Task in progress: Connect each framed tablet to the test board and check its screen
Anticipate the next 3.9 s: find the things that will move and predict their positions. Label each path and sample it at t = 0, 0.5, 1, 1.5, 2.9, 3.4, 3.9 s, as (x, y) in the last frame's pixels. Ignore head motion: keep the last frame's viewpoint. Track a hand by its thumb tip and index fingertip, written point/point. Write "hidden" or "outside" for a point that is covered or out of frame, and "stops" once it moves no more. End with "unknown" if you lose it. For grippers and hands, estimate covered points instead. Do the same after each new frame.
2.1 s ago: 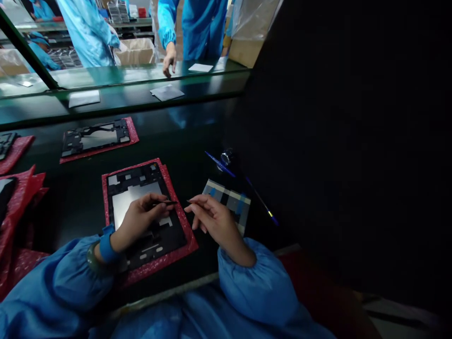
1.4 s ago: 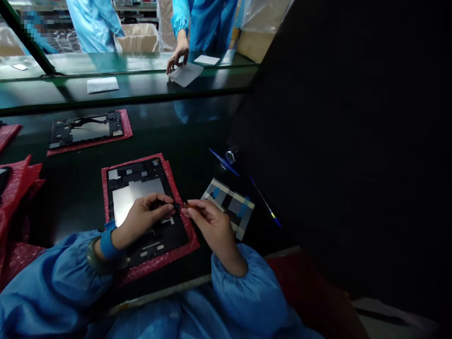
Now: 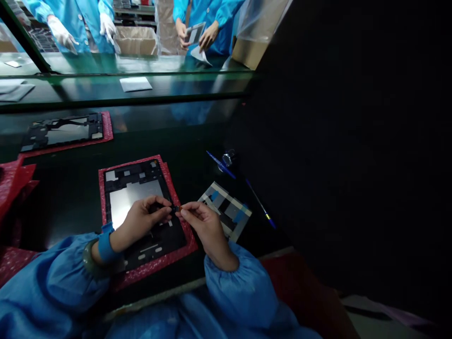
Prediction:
black framed tablet: (141, 212) (141, 212) (141, 212) (139, 215) (140, 213) (143, 199) (146, 186)
left hand: (175, 209)/(169, 206) (176, 211)/(169, 209) (158, 206)/(159, 193) (105, 205)/(106, 193) (117, 232)/(121, 214) unknown
right hand: (179, 210)/(181, 209) (176, 211)/(178, 210) (173, 225)/(167, 213) (157, 247)/(148, 239) (210, 210)/(205, 199) (201, 210)/(192, 201) (217, 210)/(216, 190)

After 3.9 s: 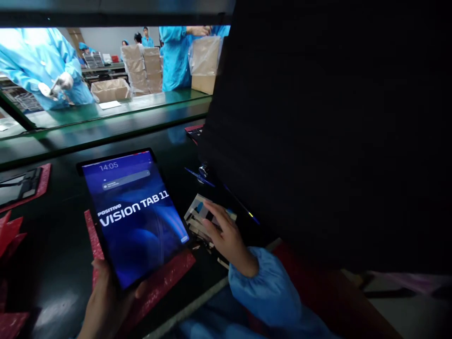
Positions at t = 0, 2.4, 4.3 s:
right hand: (202, 222)/(196, 204) (210, 203)/(177, 204) (161, 306)/(163, 298)

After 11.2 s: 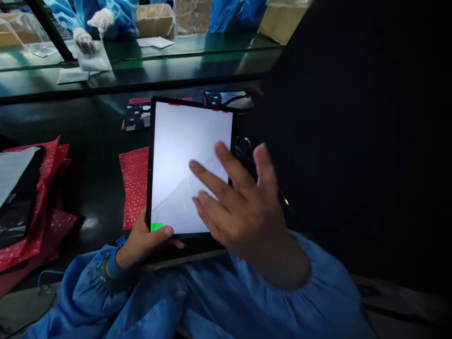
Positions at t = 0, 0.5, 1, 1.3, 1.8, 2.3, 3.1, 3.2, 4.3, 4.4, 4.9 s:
black framed tablet: (191, 169) (169, 151) (162, 147) (160, 144) (170, 146) (170, 147) (173, 151) (173, 152) (170, 151) (170, 151) (173, 149)
left hand: (177, 227)/(173, 198) (177, 218)/(161, 204) (176, 220)/(147, 198) (174, 222)/(144, 198) (175, 224)/(150, 198) (174, 223)/(153, 200) (172, 225)/(156, 203) (171, 223)/(158, 205) (174, 221)/(162, 209) (174, 221)/(162, 209) (174, 220)/(160, 212)
right hand: (196, 198)/(190, 204) outside/(190, 292) (224, 213)/(221, 180) (227, 205)/(228, 180) (217, 220)/(224, 188) (215, 225)/(228, 190) (214, 225)/(224, 195) stops

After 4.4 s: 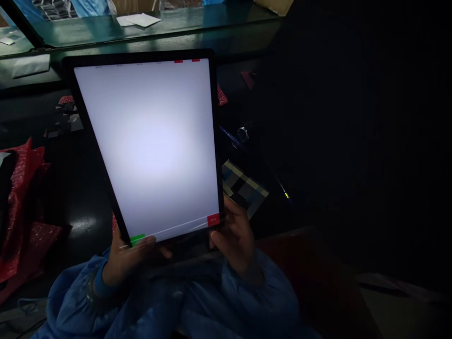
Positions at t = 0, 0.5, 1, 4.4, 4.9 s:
right hand: (209, 228)/(221, 196) (209, 230)/(220, 197) (212, 228)/(217, 196) (233, 210)/(224, 186) (207, 192)/(208, 181)

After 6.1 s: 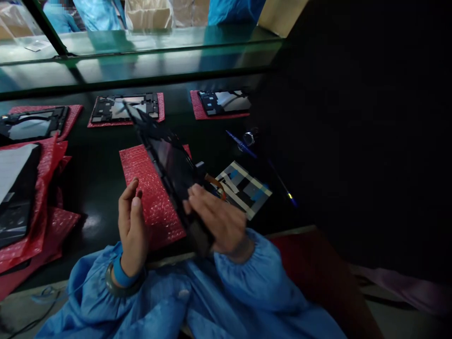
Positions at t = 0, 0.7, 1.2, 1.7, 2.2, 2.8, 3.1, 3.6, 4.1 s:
blue pen: (242, 144) (242, 144) (242, 144) (242, 144) (255, 154) (290, 180) (250, 211) (236, 194) (247, 185)
left hand: (136, 198)/(138, 182) (168, 207)/(169, 181) (183, 206)/(184, 194) (185, 208)/(181, 197) (176, 200)/(177, 191) (182, 205)/(184, 189) (177, 205)/(184, 185) (183, 204)/(182, 187) (183, 204)/(179, 188)
right hand: (188, 216)/(179, 203) (196, 183)/(196, 178) (208, 199)/(200, 197) (212, 199)/(203, 205) (237, 134)/(228, 136) (257, 158)/(255, 155) (213, 187)/(201, 190) (197, 187)/(205, 205) (207, 174)/(214, 194)

